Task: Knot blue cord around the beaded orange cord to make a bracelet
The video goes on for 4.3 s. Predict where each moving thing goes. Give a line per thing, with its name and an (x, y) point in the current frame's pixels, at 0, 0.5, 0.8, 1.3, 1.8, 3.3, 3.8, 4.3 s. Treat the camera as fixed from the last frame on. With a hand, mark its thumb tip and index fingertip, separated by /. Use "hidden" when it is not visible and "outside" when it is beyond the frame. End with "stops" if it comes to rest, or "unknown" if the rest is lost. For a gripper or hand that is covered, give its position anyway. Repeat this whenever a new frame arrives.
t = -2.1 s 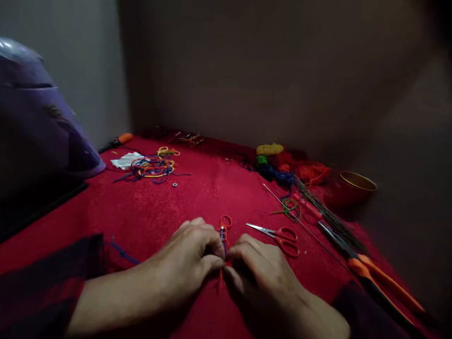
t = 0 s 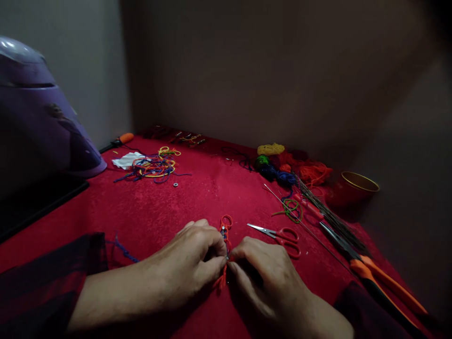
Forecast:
left hand: (220, 259)/(216, 272) (222, 257)/(219, 270) (219, 261)/(223, 273) (221, 258)/(223, 270) (220, 257)/(224, 269) (222, 258)/(227, 270) (225, 263)/(227, 270) (222, 253)/(222, 263)
right hand: (234, 266)/(232, 272) (237, 267)/(234, 273) (237, 266)/(240, 277) (238, 267)/(237, 274) (239, 263)/(237, 273) (237, 264)/(236, 275) (237, 264)/(236, 275) (261, 229)/(258, 236)

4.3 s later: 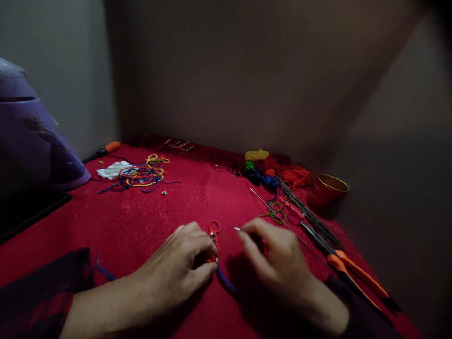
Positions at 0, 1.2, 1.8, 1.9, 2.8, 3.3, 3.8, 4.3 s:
long thin metal needle: (287, 227) (286, 216) (303, 267) (300, 267) (298, 281) (298, 278) (298, 277) (297, 271)
left hand: (211, 259)/(210, 269) (214, 259)/(210, 267) (209, 261)/(212, 268) (208, 264)/(212, 271) (214, 263)/(210, 271) (212, 263)/(210, 272) (212, 267)/(210, 275) (215, 269)/(210, 278)
right hand: (246, 233)/(244, 239) (285, 219)/(288, 218) (249, 269)/(244, 265) (246, 269)/(239, 268) (239, 276)/(226, 281) (240, 271)/(228, 275) stops

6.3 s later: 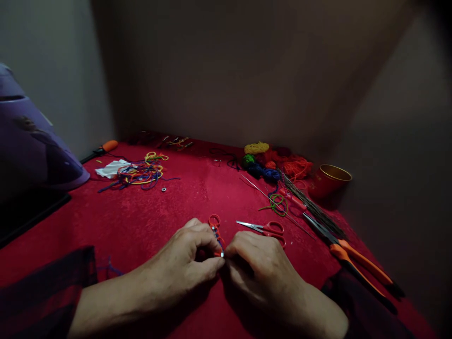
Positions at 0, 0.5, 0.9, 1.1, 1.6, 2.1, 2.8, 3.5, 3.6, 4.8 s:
left hand: (217, 259)/(216, 266) (215, 259)/(214, 269) (213, 260)/(217, 269) (216, 260)/(218, 269) (204, 254)/(203, 263) (208, 257)/(205, 269) (207, 258)/(205, 272) (210, 262)/(213, 277) (208, 262)/(213, 276) (207, 264)/(212, 268)
right hand: (230, 258)/(231, 269) (229, 267)/(231, 268) (232, 267)/(235, 276) (229, 265)/(230, 269) (231, 263)/(236, 275) (236, 261)/(237, 273) (225, 270)/(222, 268) (223, 271)/(221, 274) (225, 271)/(223, 275) (240, 266)/(241, 274)

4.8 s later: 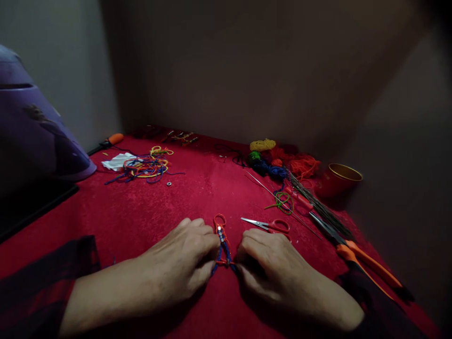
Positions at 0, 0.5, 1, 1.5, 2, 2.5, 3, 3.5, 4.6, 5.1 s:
beaded orange and blue cord bracelet: (223, 244) (222, 245) (224, 247) (223, 242) (226, 253) (226, 250) (225, 250) (225, 244) (222, 251) (222, 252)
left hand: (211, 258)/(216, 263) (207, 257)/(210, 264) (214, 250)/(223, 257) (218, 257)/(222, 263) (223, 247)/(219, 257) (219, 245)/(224, 252) stops
right hand: (244, 261)/(245, 269) (248, 265)/(247, 271) (243, 261)/(236, 262) (240, 250)/(236, 256) (242, 252)/(236, 259) (241, 248)/(235, 252) (234, 244)/(230, 251) (232, 247)/(229, 251) stops

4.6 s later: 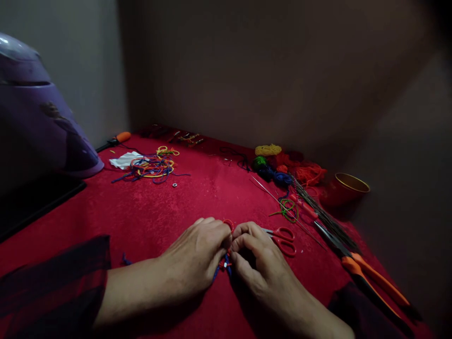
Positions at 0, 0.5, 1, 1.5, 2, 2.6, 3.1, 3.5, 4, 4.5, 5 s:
left hand: (224, 246)/(227, 255) (224, 248)/(228, 256) (225, 247)/(227, 257) (224, 252)/(223, 262) (221, 251)/(220, 260) (223, 250)/(221, 258) (222, 242)/(224, 254) (208, 251)/(206, 264) (215, 243)/(215, 253) (222, 248)/(216, 257) (216, 248)/(214, 257)
right hand: (237, 253)/(233, 260) (236, 254)/(234, 260) (233, 250)/(232, 258) (232, 246)/(231, 257) (234, 249)/(232, 255) (234, 251)/(233, 257) (235, 253)/(233, 258) stops

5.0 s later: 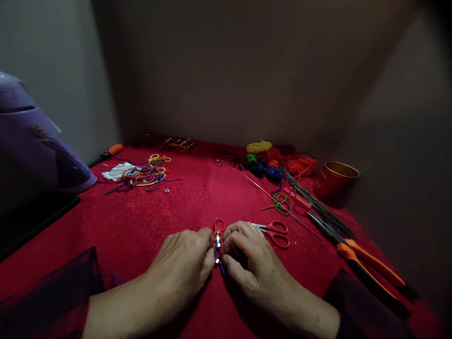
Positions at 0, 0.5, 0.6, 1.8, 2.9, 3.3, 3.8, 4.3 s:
left hand: (209, 249)/(207, 258) (219, 245)/(212, 255) (218, 248)/(213, 256) (213, 248)/(216, 260) (196, 253)/(194, 259) (197, 249)/(204, 251) (202, 248)/(215, 255) (189, 259)/(214, 253)
right hand: (228, 255)/(226, 261) (224, 251)/(224, 254) (225, 249)/(222, 252) (226, 246)/(223, 255) (246, 250)/(239, 258) (242, 240)/(232, 240) (237, 246)/(231, 254) (237, 257)/(228, 270)

